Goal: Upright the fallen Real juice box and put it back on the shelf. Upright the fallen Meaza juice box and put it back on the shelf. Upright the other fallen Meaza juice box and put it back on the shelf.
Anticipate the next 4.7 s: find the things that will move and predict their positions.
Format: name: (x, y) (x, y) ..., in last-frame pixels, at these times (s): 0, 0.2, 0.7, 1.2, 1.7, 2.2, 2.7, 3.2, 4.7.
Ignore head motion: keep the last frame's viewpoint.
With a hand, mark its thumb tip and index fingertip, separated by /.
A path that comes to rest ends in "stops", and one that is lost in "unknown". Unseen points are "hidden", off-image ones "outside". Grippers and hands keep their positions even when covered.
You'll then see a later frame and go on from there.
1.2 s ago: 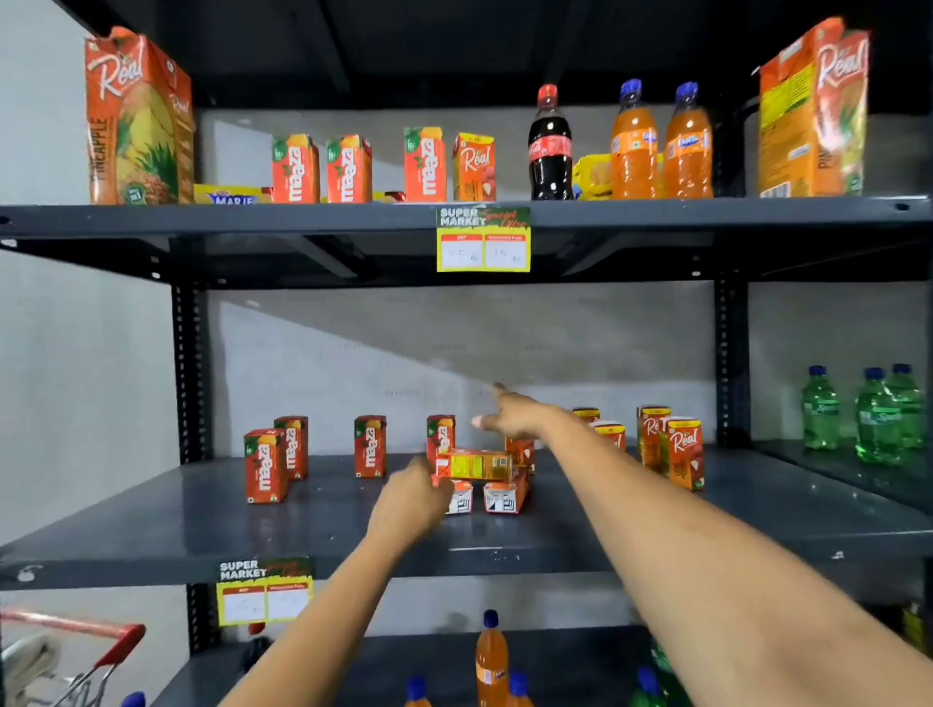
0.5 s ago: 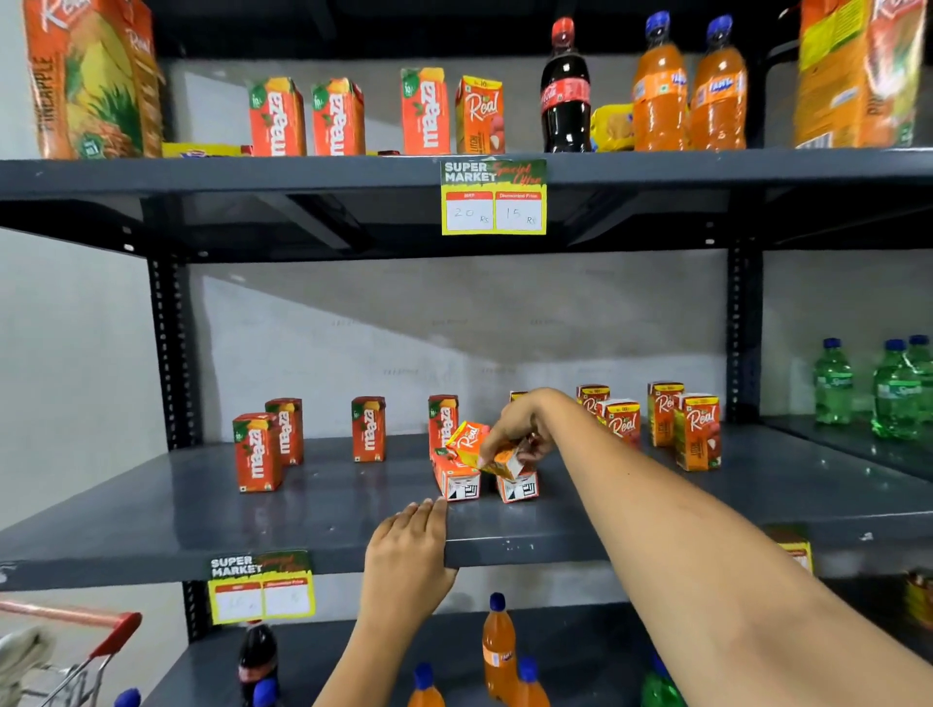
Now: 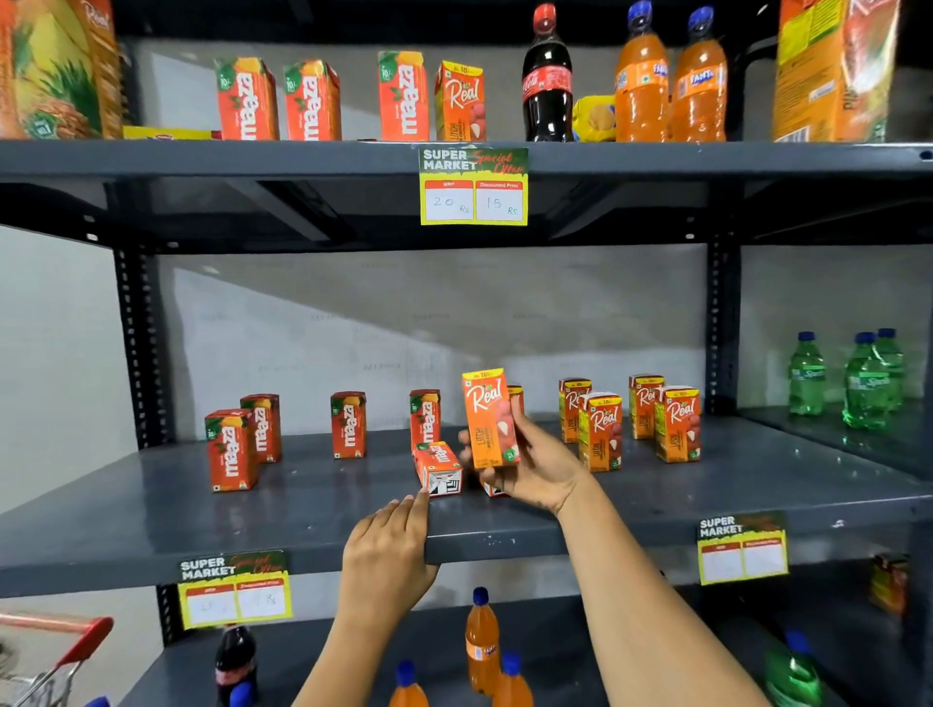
small orange Real juice box: (490, 418) (496, 420) (511, 393) (522, 434) (514, 431) stops
red Maaza juice box: (491, 485) (491, 485) (491, 485) (491, 485) (474, 473) (477, 437) (458, 425) (339, 411) (318, 452)
red Maaza juice box: (436, 468) (436, 468) (436, 468) (436, 468) (436, 468) (436, 468) (436, 468) hidden (438, 386)
left hand: (422, 577)/(416, 519) (422, 576)/(414, 518) (423, 574)/(413, 516) (424, 581)/(412, 526) (422, 580)/(413, 530) (421, 585)/(414, 531) (421, 590)/(413, 535) (398, 569)/(347, 486) (450, 555)/(405, 483)
right hand: (502, 398)/(461, 424) (520, 405)/(462, 424) (520, 388)/(500, 384) (531, 432)/(533, 426) (480, 455)/(514, 453) (470, 443)/(486, 439) (504, 424)/(442, 425) (360, 416)/(360, 406) (452, 379)/(413, 393)

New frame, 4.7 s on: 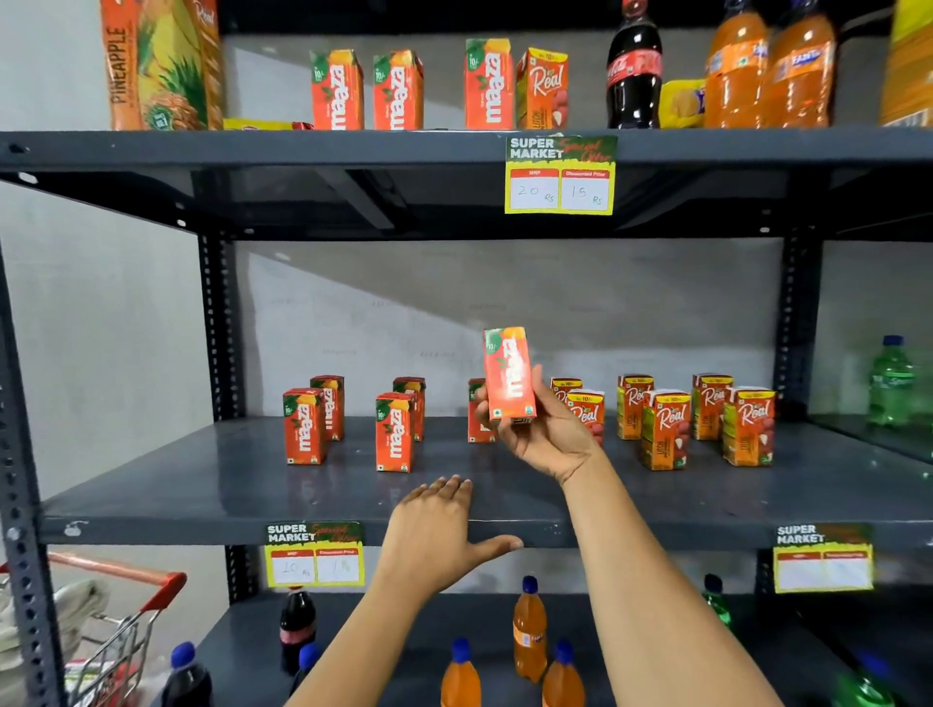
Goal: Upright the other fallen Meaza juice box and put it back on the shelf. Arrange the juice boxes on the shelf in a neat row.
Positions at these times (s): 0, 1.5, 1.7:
red Maaza juice box: (509, 375) (486, 430) (485, 427)
left hand: (518, 540)/(469, 468) (406, 473)/(348, 467) (408, 461)/(360, 451)
right hand: (526, 368)/(482, 381) (455, 464)/(502, 459) (460, 464)/(507, 450)

